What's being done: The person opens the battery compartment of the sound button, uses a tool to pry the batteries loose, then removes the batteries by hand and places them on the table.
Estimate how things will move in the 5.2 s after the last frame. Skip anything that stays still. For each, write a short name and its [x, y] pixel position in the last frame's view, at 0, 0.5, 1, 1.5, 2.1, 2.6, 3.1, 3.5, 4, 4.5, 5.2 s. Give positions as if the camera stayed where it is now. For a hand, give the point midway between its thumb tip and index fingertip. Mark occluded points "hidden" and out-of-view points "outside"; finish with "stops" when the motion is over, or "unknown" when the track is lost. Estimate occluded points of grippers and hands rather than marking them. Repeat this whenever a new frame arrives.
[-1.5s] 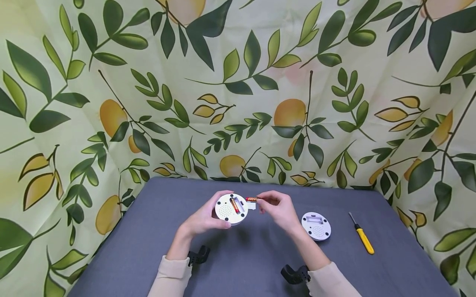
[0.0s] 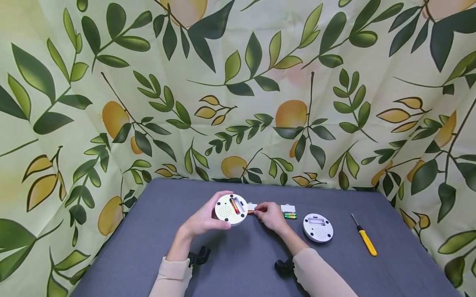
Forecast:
red and gold battery: [234, 206] [235, 206] [236, 207] [236, 207] [238, 208] [240, 212] [240, 209] [241, 208] [243, 208] [249, 205] [253, 205]
right hand: [257, 214] [256, 214] [257, 202] [251, 193] [238, 201] [237, 205] [242, 204] [246, 205] [251, 208] [257, 207] [261, 210]

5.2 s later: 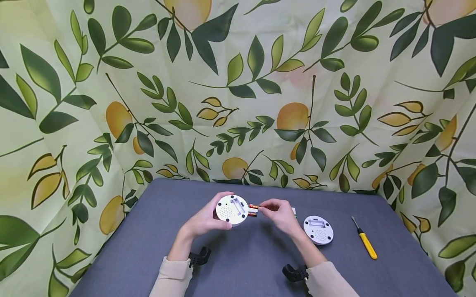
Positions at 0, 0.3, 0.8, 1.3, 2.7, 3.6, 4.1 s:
red and gold battery: [254, 206] [253, 210] [252, 217] [250, 219] [251, 219] hidden hidden
left hand: [234, 211] [234, 212] [234, 212] [234, 212] [234, 204] [222, 204] [221, 215]
right hand: [262, 211] [259, 214] [258, 220] [257, 221] [252, 209] [236, 206] [233, 214]

